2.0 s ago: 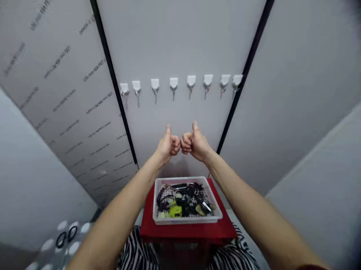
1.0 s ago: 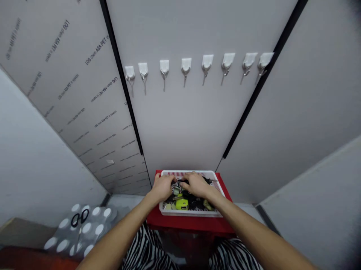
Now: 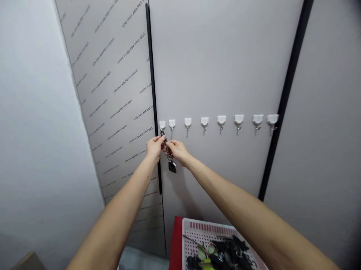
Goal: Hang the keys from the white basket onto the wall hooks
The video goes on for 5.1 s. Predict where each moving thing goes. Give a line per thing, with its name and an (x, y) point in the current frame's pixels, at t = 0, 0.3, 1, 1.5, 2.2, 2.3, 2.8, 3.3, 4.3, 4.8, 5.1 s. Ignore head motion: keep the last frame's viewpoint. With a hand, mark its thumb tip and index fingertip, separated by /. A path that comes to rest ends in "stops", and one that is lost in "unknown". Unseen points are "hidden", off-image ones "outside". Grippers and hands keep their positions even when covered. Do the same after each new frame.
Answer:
black car key fob with leather strap: (171, 159) (161, 158) (165, 156) stops
lime green key fob bunch with lanyard: (206, 264) (206, 264) (206, 264) (212, 269) (216, 237) (215, 229) (213, 211) (201, 209) (198, 196) (193, 211) (183, 195)
left hand: (167, 136)/(165, 138) (163, 134)/(161, 133) (176, 184)/(175, 178) (203, 264)/(205, 265) (207, 237)/(207, 224) (205, 228)/(204, 217) (201, 208)/(208, 204) (185, 206)/(194, 210) (192, 199)/(191, 186) (194, 178)/(196, 175) (187, 168)/(189, 159)
right hand: (167, 143)/(165, 146) (162, 140)/(161, 144) (188, 199)/(184, 197) (223, 264)/(208, 252) (223, 249)/(213, 232) (219, 236)/(214, 236) (208, 242)/(202, 223) (216, 207)/(208, 206) (201, 184)/(200, 182) (194, 198)/(202, 208) (185, 172)/(182, 174)

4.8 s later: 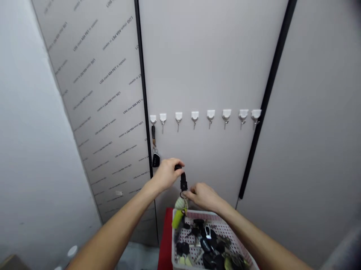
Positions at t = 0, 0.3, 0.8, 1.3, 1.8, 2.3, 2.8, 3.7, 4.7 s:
lime green key fob bunch with lanyard: (181, 201) (172, 186) (162, 161) (168, 161) (163, 159) stops
keys on silver carabiner: (208, 237) (208, 237) (208, 237) (208, 237) (208, 237) (210, 228) (187, 167) (178, 141) (178, 141)
key bunch with brass charm: (231, 261) (231, 261) (231, 261) (231, 261) (231, 261) (231, 261) (231, 261) (231, 261) (226, 242)
left hand: (183, 170)/(185, 167) (176, 160)/(178, 152) (160, 124)/(157, 125) (161, 133)/(161, 129) (197, 239)/(200, 229) (207, 239)/(208, 229) (190, 160)/(192, 163) (178, 151)/(177, 146) (193, 236)/(198, 234)
right hand: (183, 189)/(189, 198) (174, 165)/(171, 166) (166, 131)/(167, 133) unknown

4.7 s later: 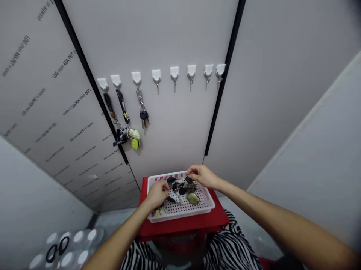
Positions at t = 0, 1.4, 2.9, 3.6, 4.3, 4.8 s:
key bunch with brass charm: (192, 191) (174, 169) (160, 108) stops
bunch of slim black-headed keys: hidden hidden hidden (175, 191) (171, 173) (171, 162)
left hand: (165, 194)/(170, 192) (173, 167)/(172, 162) (165, 160)/(169, 157) (166, 193)/(169, 190) (170, 170)/(172, 168) (171, 165)/(172, 162)
right hand: (189, 178)/(187, 177) (176, 167)/(171, 160) (177, 150)/(173, 149) (179, 190)/(179, 192) (172, 172)/(169, 171) (174, 163)/(174, 164)

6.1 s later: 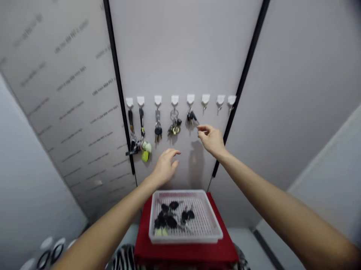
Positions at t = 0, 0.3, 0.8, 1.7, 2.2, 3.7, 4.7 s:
bunch of black-headed keys: (174, 205) (174, 205) (176, 210) (203, 119) stops
bunch of black-headed keys: (170, 222) (170, 222) (170, 222) (170, 222) (170, 222) (209, 144) (217, 120)
left hand: (177, 162)/(181, 155) (166, 206)/(170, 201) (168, 213)/(170, 210) (199, 127)/(202, 117) (185, 163)/(189, 155) (198, 144)/(199, 144) (179, 195)/(180, 190)
right hand: (198, 135)/(195, 131) (182, 199)/(177, 196) (182, 204)/(179, 204) (209, 112)/(205, 111) (210, 126)/(206, 122) (213, 136)/(212, 138) (202, 179)/(197, 177)

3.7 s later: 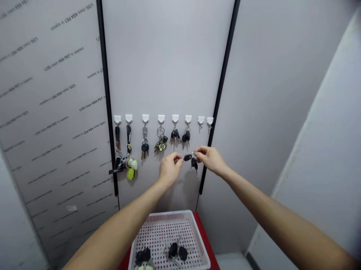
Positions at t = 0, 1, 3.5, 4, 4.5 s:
bunch of black-headed keys: (192, 160) (199, 137) stops
left hand: (182, 161)/(183, 161) (163, 217)/(165, 210) (185, 211)/(146, 154) unknown
right hand: (195, 153)/(194, 155) (186, 197)/(181, 195) (177, 211)/(208, 162) (183, 235)/(184, 203) (186, 268)/(182, 246)

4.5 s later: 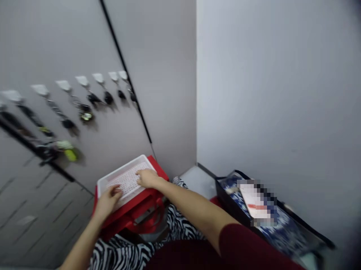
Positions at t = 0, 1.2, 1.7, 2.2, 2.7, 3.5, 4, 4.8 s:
black car key fob with leather strap: (28, 139) (18, 129) (0, 122) hidden hidden hidden hidden hidden
lime green key fob bunch with lanyard: (59, 148) (51, 145) (48, 135) (120, 176) stops
keys on silver carabiner: (63, 120) (63, 120) (63, 120) (63, 120) (43, 92) hidden hidden hidden
key bunch with brass charm: (83, 112) (86, 113) (80, 110) (73, 99) (83, 104) (143, 170) stops
bunch of slim black-headed keys: (94, 100) (94, 100) (94, 100) (94, 100) (94, 100) (94, 100) (91, 96) (82, 76)
bunch of black-headed keys: (108, 98) (108, 98) (108, 98) (108, 98) (108, 98) (108, 98) (108, 86) (91, 71)
left hand: (123, 191)/(122, 187) (40, 133)/(40, 135) (34, 114)/(39, 117) unknown
right hand: (138, 181)/(135, 174) (79, 106)/(81, 108) (67, 90)/(68, 93) (57, 73)/(59, 76) (61, 76)/(60, 78) (106, 130)/(106, 131) (102, 84)/(104, 87) (86, 73)/(88, 79)

